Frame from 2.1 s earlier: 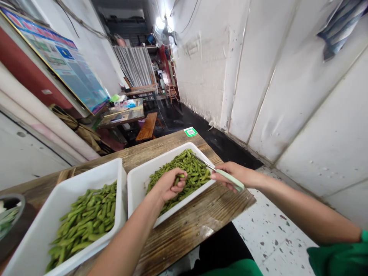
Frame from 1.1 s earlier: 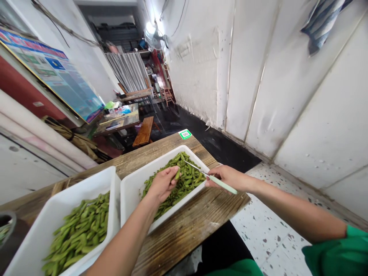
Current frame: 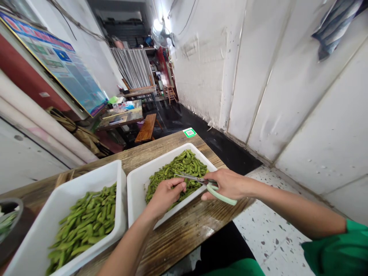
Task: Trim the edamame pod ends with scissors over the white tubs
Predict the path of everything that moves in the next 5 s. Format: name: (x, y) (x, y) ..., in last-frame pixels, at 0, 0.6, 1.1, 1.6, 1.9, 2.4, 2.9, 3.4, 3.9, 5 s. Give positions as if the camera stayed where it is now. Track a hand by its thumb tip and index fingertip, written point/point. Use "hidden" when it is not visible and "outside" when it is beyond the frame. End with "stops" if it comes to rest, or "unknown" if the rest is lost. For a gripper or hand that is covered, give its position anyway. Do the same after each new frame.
scissors with pale green handles: (208, 185) (209, 185) (206, 184) (205, 185) (205, 188) (217, 176) (220, 174) (214, 192) (204, 206) (198, 209)
handful of green edamame pods: (179, 184) (177, 185) (176, 187) (180, 188) (179, 189) (103, 196) hidden hidden hidden hidden
handful of green edamame pods: hidden hidden hidden hidden hidden hidden hidden hidden (171, 196) (163, 188)
left hand: (188, 184)/(188, 191) (184, 181)/(182, 182) (184, 181)/(185, 185) (189, 184)/(190, 190) (189, 185)/(188, 193) (116, 196)/(115, 188) (165, 170)/(165, 173) (176, 174)/(175, 171) (178, 186)/(179, 183) (169, 185)/(166, 184)
right hand: (204, 201)/(209, 190) (205, 199)/(213, 192) (202, 200)/(203, 186) (200, 202)/(205, 189) (201, 202)/(208, 193) (211, 186)/(213, 178) (213, 182)/(214, 180) (207, 197)/(205, 197) (191, 214)/(197, 213) (191, 211)/(191, 217)

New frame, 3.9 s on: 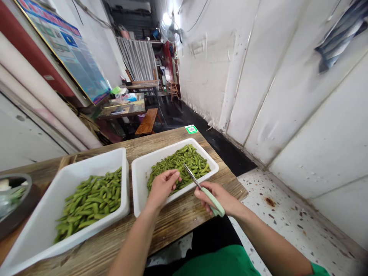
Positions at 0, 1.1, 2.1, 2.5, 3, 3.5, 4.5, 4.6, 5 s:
scissors with pale green handles: (204, 191) (198, 193) (194, 200) (195, 197) (197, 195) (212, 182) (216, 184) (212, 186) (206, 191)
handful of green edamame pods: (174, 181) (167, 174) (167, 174) (168, 177) (171, 180) (172, 170) (186, 169) (183, 174) (178, 178)
left hand: (181, 173)/(181, 171) (173, 171)/(169, 171) (168, 171)/(163, 172) (173, 172)/(170, 172) (178, 175)/(176, 175) (177, 167)/(179, 167) (192, 171)/(192, 169) (191, 174)/(192, 172) (186, 180)/(189, 178)
right hand: (193, 195)/(197, 197) (192, 194)/(191, 201) (186, 203)/(188, 208) (186, 200)/(190, 204) (186, 198)/(193, 202) (204, 181)/(206, 188) (211, 191)/(209, 189) (206, 195)/(206, 192) (200, 201)/(202, 197)

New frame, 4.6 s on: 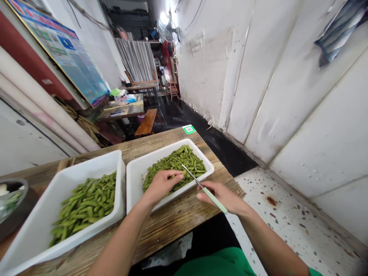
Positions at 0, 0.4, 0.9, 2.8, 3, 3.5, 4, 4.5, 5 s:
scissors with pale green handles: (204, 189) (199, 194) (199, 192) (210, 185) (202, 189) (193, 191) (197, 193) (196, 192) (201, 187)
handful of green edamame pods: (176, 176) (170, 181) (168, 179) (168, 167) (165, 173) (168, 179) (165, 177) (169, 178) (168, 176)
left hand: (184, 177)/(185, 174) (178, 183)/(182, 181) (177, 178)/(176, 179) (178, 164)/(178, 165) (171, 168)/(172, 164) (175, 174)/(176, 172) (170, 172)/(168, 175) (178, 175)/(179, 177) (178, 173)/(178, 173)
right hand: (198, 198)/(199, 195) (192, 204)/(196, 200) (191, 201)/(196, 200) (203, 188)/(202, 192) (197, 188)/(193, 194) (185, 190)/(185, 198) (189, 193)/(189, 199) (188, 199)/(190, 200) (194, 192)/(197, 193)

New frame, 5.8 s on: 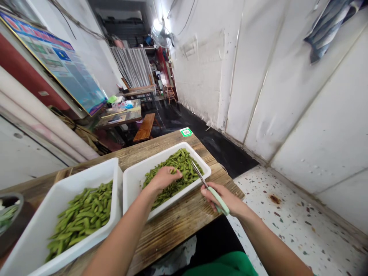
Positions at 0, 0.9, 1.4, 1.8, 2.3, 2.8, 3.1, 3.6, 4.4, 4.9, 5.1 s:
scissors with pale green handles: (209, 189) (192, 198) (192, 197) (192, 197) (192, 199) (200, 190) (208, 182) (210, 188) (187, 200) (191, 199) (190, 199)
handful of green edamame pods: (174, 172) (166, 182) (163, 183) (166, 185) (165, 186) hidden hidden hidden hidden hidden hidden
handful of green edamame pods: hidden hidden hidden hidden hidden hidden hidden (178, 171) (164, 189) (165, 184) (167, 185)
left hand: (184, 175)/(181, 177) (176, 178)/(175, 176) (170, 179)/(170, 173) (175, 182)/(175, 182) (176, 183)/(177, 189) (108, 187)/(102, 188) (183, 170)/(184, 173) (184, 172)/(186, 171) (174, 186)/(173, 188) (170, 179)/(165, 182) (172, 180)/(167, 183)
right hand: (202, 193)/(203, 195) (181, 200)/(188, 207) (184, 201)/(187, 205) (183, 204)/(187, 205) (183, 207)/(190, 208) (193, 195)/(195, 196) (202, 182)/(203, 189) (202, 190)/(202, 192) (179, 206)/(187, 208) (182, 202)/(187, 208) (180, 203)/(185, 208)

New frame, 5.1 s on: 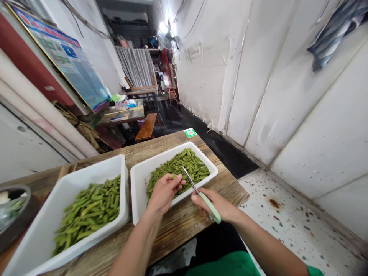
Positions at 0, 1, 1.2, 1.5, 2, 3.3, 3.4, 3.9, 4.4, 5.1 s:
scissors with pale green handles: (201, 195) (223, 184) (223, 183) (214, 188) (204, 192) (201, 196) (202, 196) (204, 196) (201, 194) (217, 184)
handful of green edamame pods: (177, 181) (182, 174) (183, 173) (185, 171) (178, 175) (182, 181) (182, 181) (173, 176) (175, 176) (183, 172)
left hand: (182, 176)/(177, 180) (203, 165)/(203, 165) (203, 163)/(203, 166) (194, 172)/(194, 169) (186, 172)/(185, 172) (192, 180)/(189, 187) (192, 179)/(189, 187) (179, 169)/(176, 170) (184, 172)/(177, 174) (189, 166)/(188, 167)
right hand: (192, 198)/(195, 204) (215, 184)/(212, 185) (216, 183)/(212, 185) (206, 192)/(206, 192) (198, 197)/(199, 196) (194, 200)/(201, 204) (194, 201)/(202, 204) (196, 196)/(197, 205) (193, 196)/(196, 204) (211, 183)/(208, 191)

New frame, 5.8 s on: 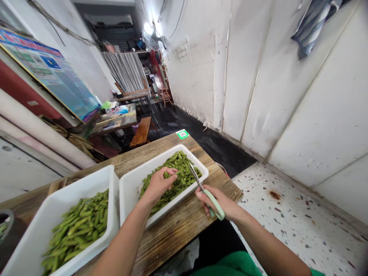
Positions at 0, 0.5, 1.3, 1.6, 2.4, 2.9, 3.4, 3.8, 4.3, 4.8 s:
scissors with pale green handles: (206, 192) (193, 199) (189, 203) (191, 198) (193, 200) (191, 203) (196, 201) (207, 187) (211, 189) (195, 198)
handful of green edamame pods: (168, 175) (160, 186) (164, 188) (164, 187) (162, 189) (164, 191) (108, 197) hidden hidden hidden
left hand: (178, 176)/(175, 178) (167, 176)/(167, 178) (172, 178)/(175, 176) (169, 178)/(172, 175) (169, 180)/(169, 185) (169, 182)/(171, 186) (116, 193)/(117, 191) (174, 179)/(178, 179) unknown
right hand: (198, 194)/(198, 197) (184, 204)/(186, 206) (184, 209)/(187, 204) (185, 205)/(190, 204) (185, 206)/(189, 210) (182, 207)/(192, 215) (187, 204)/(193, 211) (201, 188)/(199, 191) (204, 190)/(202, 191) (188, 205)/(190, 199)

